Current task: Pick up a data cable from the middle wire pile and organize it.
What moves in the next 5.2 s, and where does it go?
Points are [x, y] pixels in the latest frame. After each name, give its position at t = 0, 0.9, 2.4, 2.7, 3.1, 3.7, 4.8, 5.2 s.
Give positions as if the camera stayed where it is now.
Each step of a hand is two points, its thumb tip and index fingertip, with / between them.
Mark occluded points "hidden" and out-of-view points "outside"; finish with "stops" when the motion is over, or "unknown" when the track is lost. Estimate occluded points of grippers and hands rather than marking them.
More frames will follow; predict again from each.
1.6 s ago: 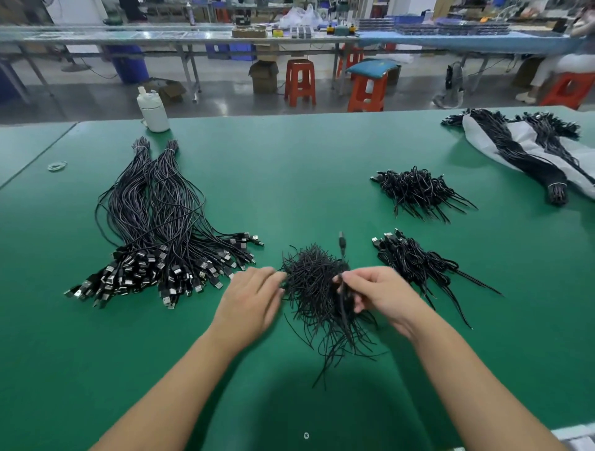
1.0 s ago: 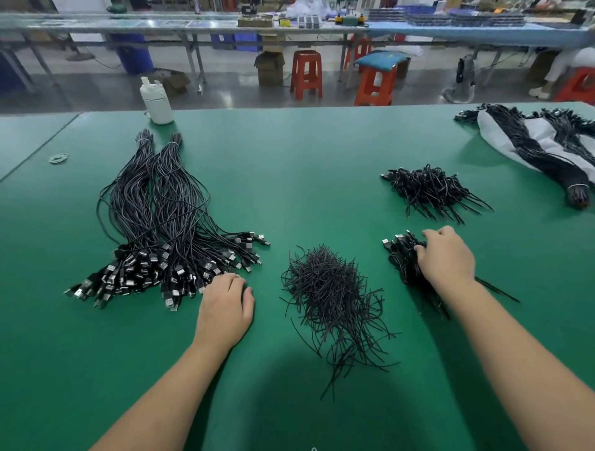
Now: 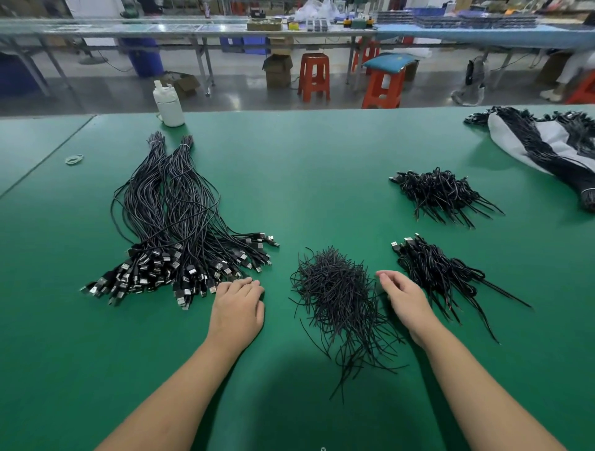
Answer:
black USB data cable: hidden [258, 296] [296, 286] [280, 281] [293, 299] [289, 305] [275, 294] [277, 281]
left hand: [255, 303]/[259, 297] [251, 372]/[284, 335] [300, 273]/[326, 264] [267, 238]/[301, 232] [284, 314]/[284, 343] [290, 304]/[290, 335] [274, 269]/[293, 273] [278, 252]/[291, 257]
right hand: [380, 276]/[374, 273] [381, 274]/[374, 272] [306, 290]/[306, 318] [298, 301]/[296, 331] [303, 286]/[303, 311] [301, 294]/[303, 313] [285, 300]/[277, 322] [281, 304]/[281, 272]

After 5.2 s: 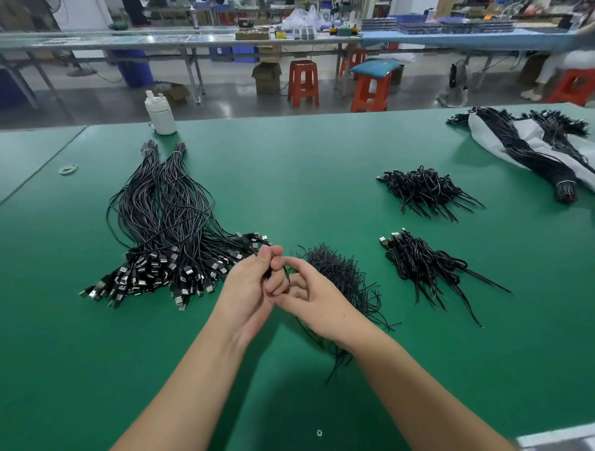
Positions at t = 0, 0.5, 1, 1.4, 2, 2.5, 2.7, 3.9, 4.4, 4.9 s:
black USB data cable: [270, 273] [288, 302] [298, 297] [297, 292] [303, 275] [340, 279] [339, 279] [321, 286] [319, 305] [309, 316]
black twist tie: hidden hidden hidden hidden hidden [311, 322] [313, 332] [319, 291] [318, 303] [312, 311]
left hand: [270, 246]/[282, 251] [302, 280]/[307, 303] [297, 283]/[306, 301] [312, 291]/[305, 300] [318, 274]/[308, 273] [307, 325]/[309, 311] [308, 331]/[309, 325] [313, 298]/[320, 296] [311, 300]/[316, 306] [308, 304]/[309, 310]
right hand: [274, 295]/[274, 266] [282, 319]/[300, 312] [297, 303]/[311, 306] [303, 305]/[299, 296] [312, 287]/[300, 286] [339, 283]/[347, 305] [340, 282]/[345, 304] [323, 287]/[316, 297] [315, 307]/[312, 323] [305, 321]/[317, 324]

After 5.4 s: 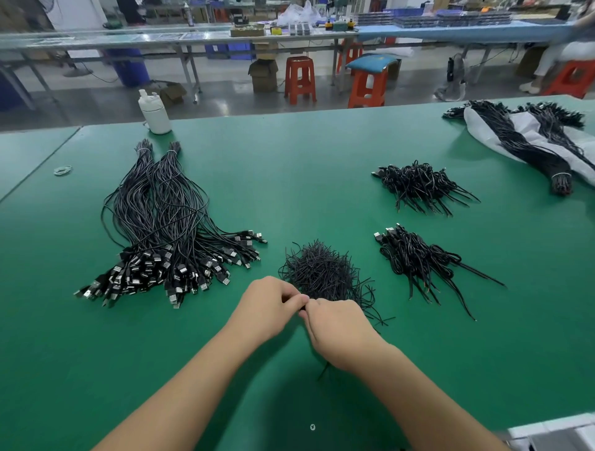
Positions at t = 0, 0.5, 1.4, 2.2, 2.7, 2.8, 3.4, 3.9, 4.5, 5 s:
black USB data cable: [303, 308] [308, 306] [318, 303] [310, 291] [315, 294] [316, 298] [312, 283] [316, 301] [315, 292] [318, 297]
left hand: [307, 294]/[306, 307] [298, 317]/[301, 307] [297, 295]/[300, 298] [298, 284]/[297, 288] [304, 288]/[304, 288] [304, 290]/[304, 291] [297, 288]/[299, 292] [293, 299]/[303, 292] [298, 287]/[300, 286] [307, 293]/[306, 293]
right hand: [300, 309]/[307, 310] [308, 303]/[311, 309] [309, 291]/[306, 295] [307, 281]/[317, 299] [313, 278]/[316, 302] [313, 280]/[308, 304] [308, 292]/[301, 293] [309, 282]/[301, 285] [319, 288]/[305, 278] [316, 281]/[307, 285]

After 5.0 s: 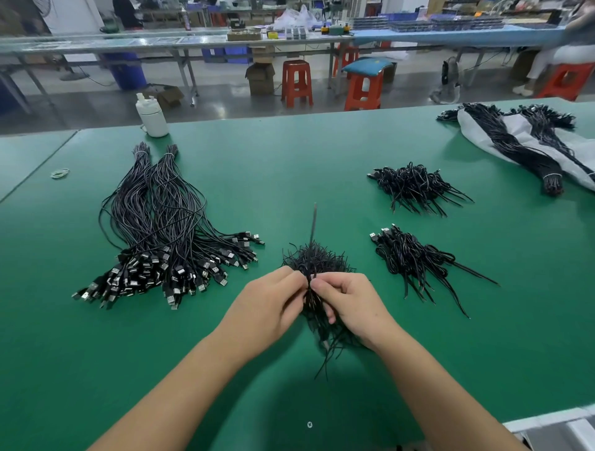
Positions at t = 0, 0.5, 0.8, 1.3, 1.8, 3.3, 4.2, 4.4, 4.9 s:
black USB data cable: [314, 296] [315, 291] [313, 294] [380, 246] [409, 247] hidden hidden hidden hidden
black USB data cable: hidden hidden hidden hidden hidden hidden [272, 271] [302, 291] [307, 269]
left hand: [303, 292]/[302, 292] [296, 289]/[298, 291] [294, 294]/[305, 292] [245, 291]/[244, 281] [237, 297]/[236, 296] [242, 264]/[252, 258] [267, 269]/[273, 270] [294, 279]/[300, 281] [293, 243]/[297, 238]
right hand: [312, 281]/[304, 284] [310, 298]/[300, 286] [314, 289]/[332, 310] [374, 240]/[380, 260] [419, 244]/[425, 253] [369, 268]/[361, 279] [370, 268]/[361, 279] [372, 262]/[365, 277] [305, 280]/[295, 295]

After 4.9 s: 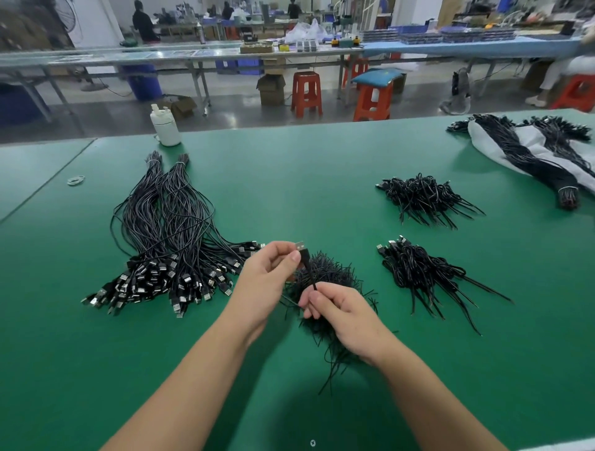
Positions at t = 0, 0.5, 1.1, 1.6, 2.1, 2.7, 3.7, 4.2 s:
black USB data cable: [312, 282] [303, 288] [291, 306] [270, 302] [280, 307] [261, 289] [268, 305] [286, 311]
left hand: [298, 255]/[302, 250] [304, 264]/[334, 266] [288, 321]/[286, 349] [258, 246]/[279, 255] [278, 302]/[287, 332] [245, 259]/[271, 256] [265, 271]/[286, 274] [296, 284]/[316, 298]
right hand: [309, 293]/[299, 308] [302, 297]/[296, 319] [303, 291]/[310, 312] [293, 299]/[293, 319] [289, 291]/[290, 309] [279, 304]/[282, 326] [279, 325]/[278, 348] [274, 324]/[271, 295]

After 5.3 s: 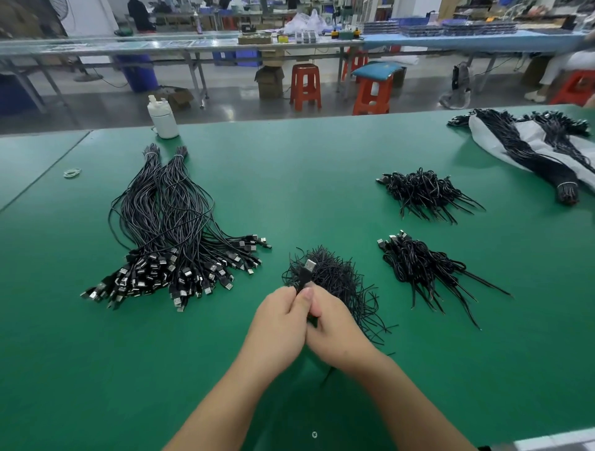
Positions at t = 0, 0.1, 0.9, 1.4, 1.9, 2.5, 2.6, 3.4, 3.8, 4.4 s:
black USB data cable: [307, 293] [303, 290] [296, 299] [297, 290] [339, 284] [330, 285] [323, 288] [304, 296] [307, 304] [303, 315]
black twist tie: hidden hidden hidden hidden hidden [274, 295] [266, 287] [306, 303] [307, 302] [303, 309]
left hand: [304, 288]/[308, 313] [299, 286]/[309, 307] [310, 303]/[299, 309] [307, 297]/[308, 298] [297, 307]/[284, 304] [260, 295]/[261, 295] [253, 292]/[259, 289] [298, 304]/[295, 313] [296, 308]/[300, 313] [299, 309]/[301, 318]
right hand: [299, 311]/[291, 311] [299, 307]/[291, 297] [305, 314]/[299, 315] [307, 305]/[303, 319] [341, 287]/[341, 305] [332, 290]/[333, 309] [322, 291]/[327, 308] [309, 299]/[316, 320] [306, 306]/[302, 326] [299, 321]/[310, 320]

